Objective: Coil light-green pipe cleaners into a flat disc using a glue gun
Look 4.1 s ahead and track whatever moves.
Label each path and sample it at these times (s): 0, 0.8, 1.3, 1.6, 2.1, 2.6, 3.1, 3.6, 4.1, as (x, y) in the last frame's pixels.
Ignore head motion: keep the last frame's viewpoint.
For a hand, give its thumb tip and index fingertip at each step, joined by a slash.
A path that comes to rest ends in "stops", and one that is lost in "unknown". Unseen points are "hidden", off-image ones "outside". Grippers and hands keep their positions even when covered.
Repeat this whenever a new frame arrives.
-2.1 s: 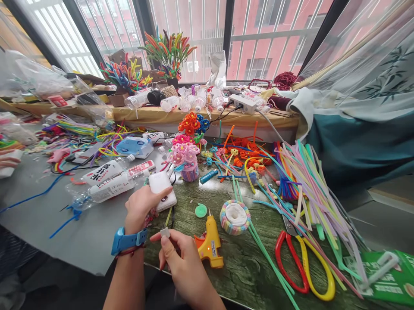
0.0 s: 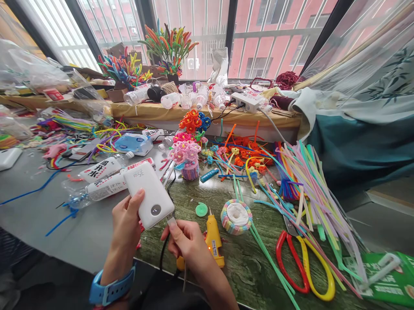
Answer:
white power bank: (149, 195) (110, 209) (108, 212) stops
white USB cable: (173, 224) (154, 247) (141, 247) (132, 247) stops
light-green pipe cleaner disc: (201, 209) (201, 209) (201, 209) (201, 209) (201, 209) (201, 209) (201, 209) (199, 218) (203, 229)
left hand: (148, 190)/(146, 198) (115, 208)/(111, 212) unknown
right hand: (168, 218)/(159, 245) (179, 220)/(177, 216) (196, 210)/(192, 209) (195, 213)/(188, 209) (201, 212)/(196, 209) (198, 217)/(194, 211) (201, 235)/(186, 235) (214, 263)/(208, 263) (205, 229)/(206, 230)

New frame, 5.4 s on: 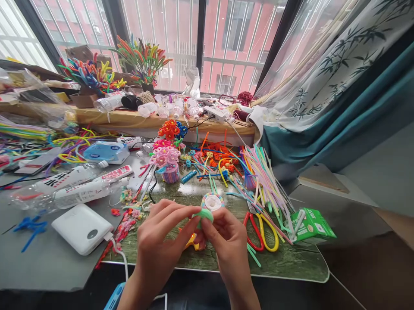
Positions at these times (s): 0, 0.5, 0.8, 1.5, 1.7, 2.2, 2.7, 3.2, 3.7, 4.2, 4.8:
light-green pipe cleaner disc: (205, 215) (193, 237) (198, 239) (206, 182) (204, 186) (217, 219) (208, 200) (203, 188) (202, 192) stops
left hand: (196, 215)/(201, 215) (190, 228)/(197, 229) (195, 223)/(203, 226) (201, 188)/(207, 185) (199, 191)/(206, 188) (211, 213)/(219, 209) (205, 189)/(211, 187) (197, 192)/(202, 191) (194, 196)/(200, 192) (198, 198)/(206, 196) (200, 198)/(206, 196)
right hand: (201, 220)/(204, 228) (199, 226)/(198, 232) (204, 225)/(202, 231) (206, 183)/(206, 191) (205, 186)/(204, 194) (218, 205)/(215, 211) (212, 186)/(208, 192) (204, 191)/(202, 193) (202, 198)/(201, 201) (205, 196)/(204, 203) (205, 195)/(203, 202)

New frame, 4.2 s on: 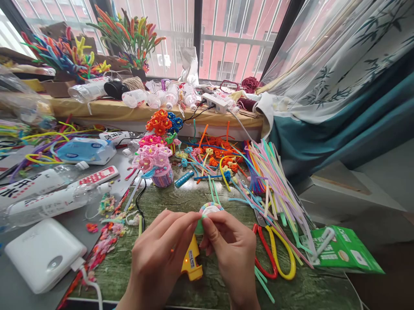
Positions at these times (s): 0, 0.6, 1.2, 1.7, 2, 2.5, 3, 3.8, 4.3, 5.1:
light-green pipe cleaner disc: (199, 226) (198, 227) (196, 223) (194, 219) (194, 221) (194, 219) (194, 216) (192, 217) (191, 217) (197, 213)
left hand: (190, 223)/(202, 222) (193, 225)/(202, 221) (189, 222)/(198, 217) (182, 220)/(192, 211) (187, 220)/(198, 216) (186, 218)/(193, 218) (185, 217)/(194, 211) (182, 218)/(195, 212) (178, 218)/(188, 215) (190, 223)/(186, 225)
right hand: (200, 220)/(199, 229) (201, 218)/(197, 227) (199, 217)/(197, 225) (196, 215)/(194, 220) (197, 215)/(194, 224) (196, 216)/(191, 222) (197, 212)/(194, 221) (195, 211)/(194, 222) (192, 220)/(189, 214) (197, 215)/(196, 229)

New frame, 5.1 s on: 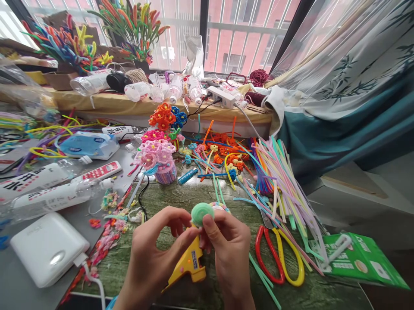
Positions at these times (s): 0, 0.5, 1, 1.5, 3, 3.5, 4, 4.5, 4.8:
light-green pipe cleaner disc: (202, 214) (203, 213) (201, 215) (200, 213) (201, 213) (201, 212) (206, 215) (201, 240) outside
left hand: (194, 225)/(190, 227) (183, 219)/(189, 221) (182, 221)/(187, 229) (160, 208)/(158, 215) (181, 216)/(183, 219) (186, 225)/(193, 228) (168, 218)/(172, 230) (181, 249)/(184, 263) unknown
right hand: (202, 217)/(200, 232) (204, 215)/(204, 238) (201, 216)/(202, 237) (203, 212)/(200, 231) (205, 210)/(199, 231) (204, 214)/(202, 238) (209, 215)/(204, 238) (211, 244)/(202, 283) unknown

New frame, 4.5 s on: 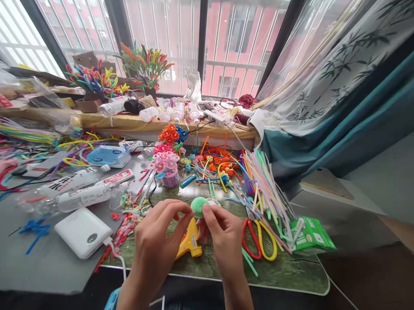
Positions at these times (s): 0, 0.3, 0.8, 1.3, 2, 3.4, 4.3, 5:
light-green pipe cleaner disc: (199, 206) (198, 225) (191, 224) (195, 221) (200, 234) (197, 199) (198, 209) (196, 211)
left hand: (188, 212)/(189, 216) (189, 237)/(193, 243) (182, 230)/(184, 237) (189, 229)/(188, 236) (196, 234)/(192, 240) (195, 198)/(194, 201) (197, 206)/(195, 215) (193, 208)/(191, 217)
right hand: (204, 206)/(199, 230) (204, 225)/(196, 248) (193, 226)/(191, 247) (200, 219)/(195, 240) (204, 238)/(198, 254) (195, 200)/(196, 205) (197, 211)/(196, 217) (199, 208)/(197, 223)

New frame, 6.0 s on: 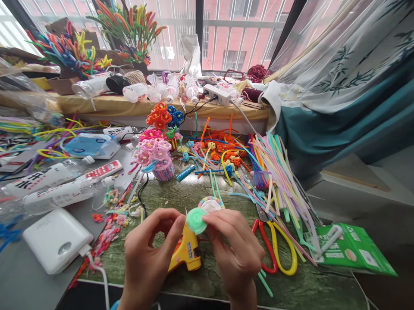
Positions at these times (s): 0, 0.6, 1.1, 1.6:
light-green pipe cleaner disc: (197, 220) (194, 227) stops
left hand: (183, 219)/(183, 225) (189, 231)/(188, 240) (191, 222)/(188, 240) (192, 220)/(187, 243)
right hand: (212, 222)/(201, 223) (206, 226)/(198, 229) (203, 221)/(198, 235) (199, 223)/(191, 236)

